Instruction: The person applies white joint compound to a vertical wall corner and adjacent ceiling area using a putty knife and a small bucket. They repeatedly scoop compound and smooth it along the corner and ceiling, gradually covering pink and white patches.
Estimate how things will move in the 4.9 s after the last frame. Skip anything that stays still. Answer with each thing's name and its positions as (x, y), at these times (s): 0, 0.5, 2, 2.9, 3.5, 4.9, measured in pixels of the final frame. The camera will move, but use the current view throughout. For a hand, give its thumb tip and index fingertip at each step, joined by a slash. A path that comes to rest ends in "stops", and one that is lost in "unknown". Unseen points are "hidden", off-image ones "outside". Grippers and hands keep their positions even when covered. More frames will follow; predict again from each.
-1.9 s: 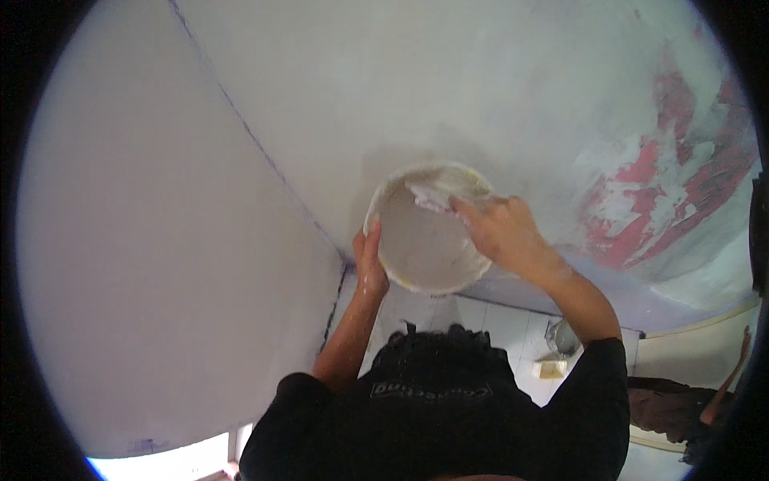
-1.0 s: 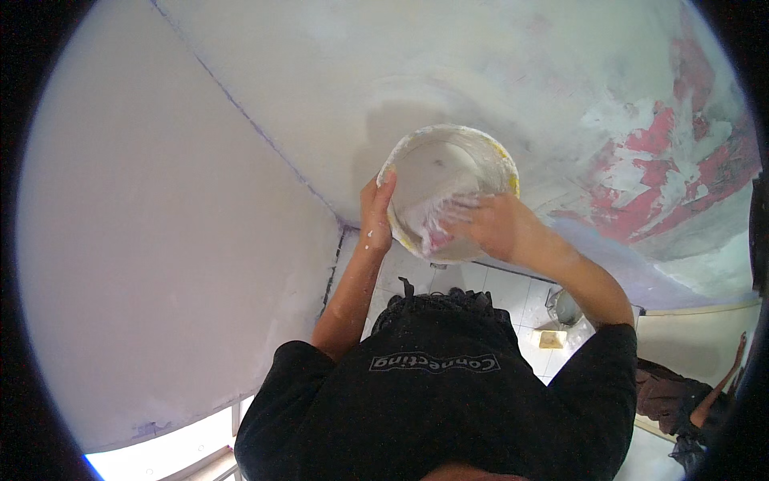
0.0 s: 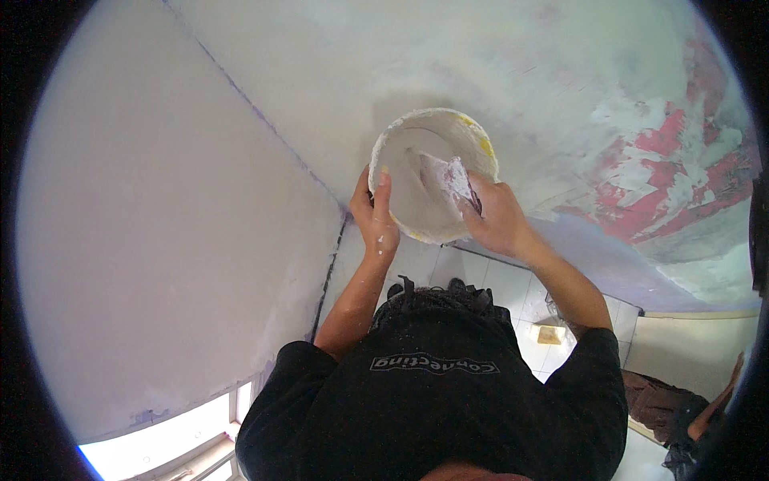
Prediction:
small white plastic bucket: (434, 176) (386, 187) (429, 189) (465, 198) (488, 185) (534, 173)
wide plaster-covered putty knife: (448, 179) (390, 189) (537, 182) (584, 172) (566, 185) (611, 175)
left hand: (384, 175)/(382, 164) (346, 189)/(344, 177) (395, 187)/(399, 190) (432, 194)/(431, 196) (464, 179)/(462, 181) (520, 167)/(515, 168)
right hand: (465, 201)/(461, 179) (409, 213)/(404, 188) (540, 188)/(543, 189) (582, 187)/(587, 182) (566, 191)/(571, 192) (611, 187)/(612, 182)

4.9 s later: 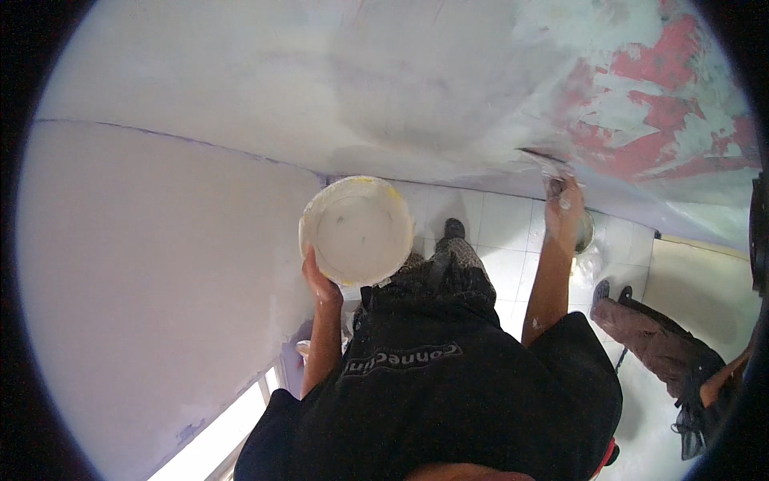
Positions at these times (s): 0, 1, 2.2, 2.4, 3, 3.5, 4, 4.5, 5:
small white plastic bucket: (356, 231) (311, 269) (257, 340) (251, 338) (228, 318) (243, 250) (278, 202) (284, 193) (283, 214)
wide plaster-covered putty knife: (549, 164) (560, 209) (250, 363) (239, 340) (246, 321) (292, 231) (434, 145) (434, 155) (490, 175)
left hand: (308, 249)/(323, 233) (266, 282)/(283, 269) (218, 342)/(228, 313) (217, 338)/(224, 311) (207, 321)/(210, 302) (227, 268)/(234, 260) (258, 228)/(262, 220) (264, 218)/(268, 210) (261, 240)/(266, 231)
right hand: (548, 186)/(551, 178) (543, 243)/(550, 232) (269, 374)/(254, 365) (259, 357)/(242, 347) (253, 327)/(252, 320) (298, 239)/(300, 229) (430, 156)/(440, 148) (442, 163)/(440, 161) (487, 193)/(488, 185)

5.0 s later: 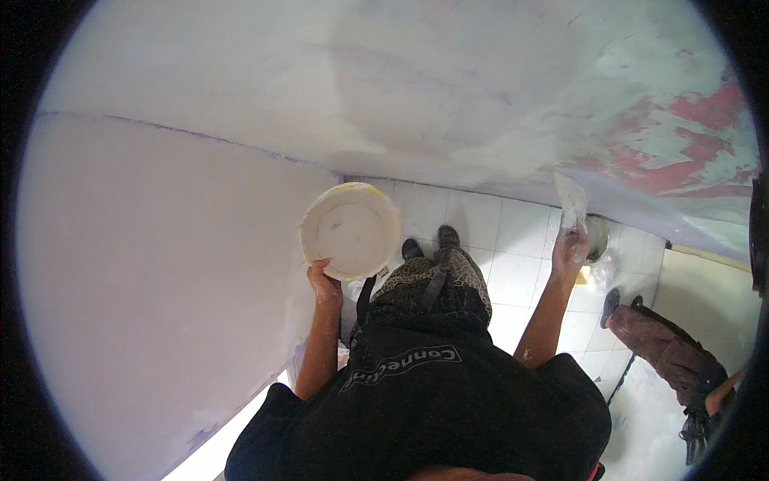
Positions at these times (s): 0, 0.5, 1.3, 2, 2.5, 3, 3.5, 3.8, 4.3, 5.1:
small white plastic bucket: (350, 231) (329, 261) (311, 285) (334, 289) (296, 322) (271, 331) (265, 341) (255, 345) (258, 351) (232, 339)
wide plaster-covered putty knife: (572, 202) (484, 187) (505, 236) (590, 279) (425, 274) (393, 328) (355, 279) (393, 317) (333, 339) outside
left hand: (324, 261)/(326, 249) (306, 289)/(310, 278) (289, 314)/(296, 300) (308, 311)/(314, 298) (278, 344)/(283, 331) (256, 353)/(262, 339) (251, 362)/(257, 349) (243, 366)/(249, 354) (245, 370)/(251, 357) (216, 352)/(223, 337)
right hand: (569, 220)/(568, 212) (497, 204)/(500, 202) (499, 240)/(498, 235) (593, 312)/(596, 290) (429, 287)/(435, 278) (403, 366)/(418, 348) (362, 293)/(374, 289) (396, 344)/(419, 327) (339, 353)/(344, 345) outside

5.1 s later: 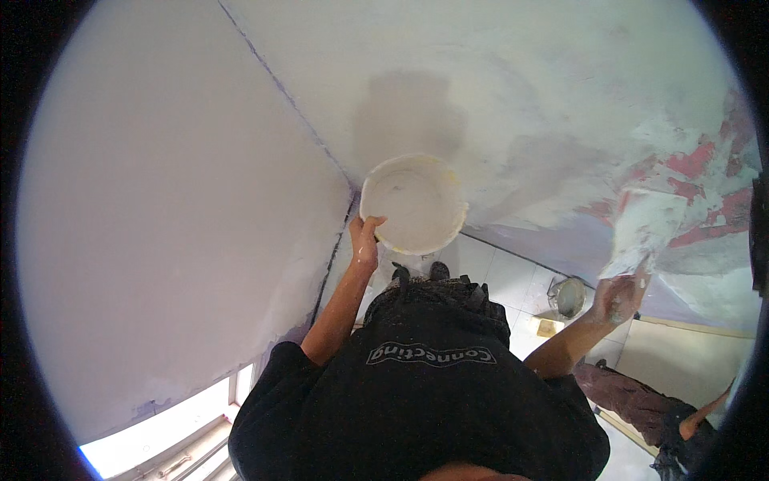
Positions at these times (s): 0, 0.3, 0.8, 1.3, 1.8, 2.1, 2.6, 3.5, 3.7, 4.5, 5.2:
small white plastic bucket: (413, 204) (436, 223) (479, 232) (473, 234) (478, 218) (481, 211) (488, 202) (590, 237) (608, 240) (673, 208) (656, 230)
wide plaster-covered putty knife: (643, 231) (477, 222) (474, 211) (475, 252) (490, 221) (487, 229) (496, 213) hidden hidden hidden hidden
left hand: (377, 220)/(375, 215) (399, 224)/(400, 214) (444, 216)/(440, 208) (434, 214)/(437, 209) (444, 212)/(435, 200) (449, 207)/(438, 195) (458, 185)/(449, 186) (551, 213)/(533, 217) (575, 219)/(555, 218) (662, 167)/(638, 185) (639, 194)/(614, 204)
right hand: (635, 273)/(637, 249) (500, 248)/(500, 230) (474, 248)/(467, 231) (500, 268)/(488, 253) (499, 243)/(498, 232) (495, 240)/(497, 235) (521, 207)/(511, 203) unknown

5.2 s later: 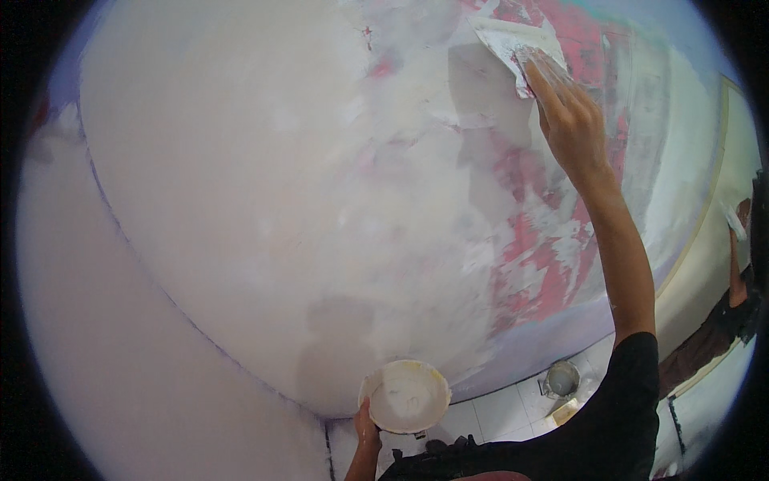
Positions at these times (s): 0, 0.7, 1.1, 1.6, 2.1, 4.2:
small white plastic bucket: (406, 397) (385, 413) (411, 387) (419, 384) (404, 412) (322, 450)
wide plaster-covered putty knife: (519, 51) outside (538, 59) (612, 116) (463, 58) hidden
left hand: (364, 399)/(375, 400) (345, 414)/(357, 415) (376, 390)/(382, 392) (383, 386)/(391, 389) (365, 415)/(375, 415) (288, 458)/(301, 452)
right hand: (543, 83)/(533, 58) (537, 49)/(532, 21) (534, 89)/(533, 71) (619, 128)/(621, 114) (462, 107)/(457, 74) unknown

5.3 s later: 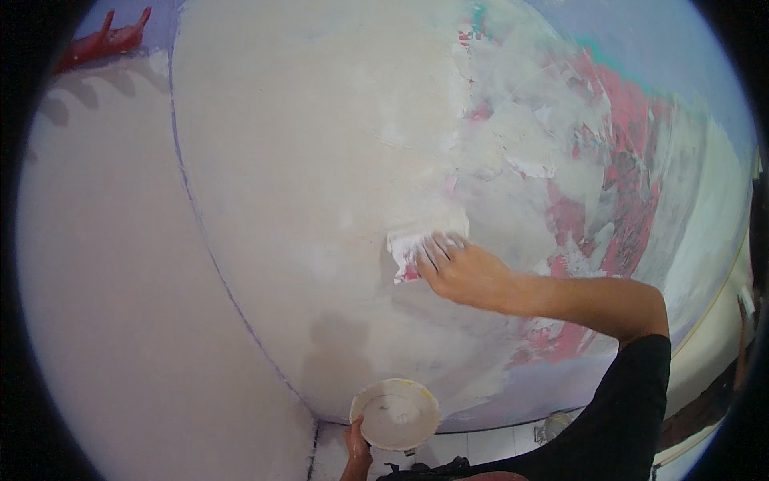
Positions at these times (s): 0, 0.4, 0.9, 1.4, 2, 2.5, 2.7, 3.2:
small white plastic bucket: (395, 414) (401, 408) (409, 404) (420, 380) (425, 358) (442, 371) (442, 379) (453, 391)
wide plaster-covered putty knife: (423, 242) (550, 31) (475, 207) (523, 150) (570, 139) (613, 237) (647, 215) (544, 261)
left hand: (360, 418)/(366, 417) (366, 413)/(371, 413) (376, 407)/(381, 405) (391, 385)/(394, 383) (400, 362)/(401, 363) (416, 375)/(419, 375) (417, 384)/(417, 383) (430, 400)/(424, 399)
right hand: (442, 261)/(426, 238) (555, 61)/(551, 41) (504, 232)/(494, 208) (532, 172)/(530, 153) (571, 162)/(574, 147) (613, 248)/(615, 248) (647, 223)/(651, 223) (553, 282)/(551, 267)

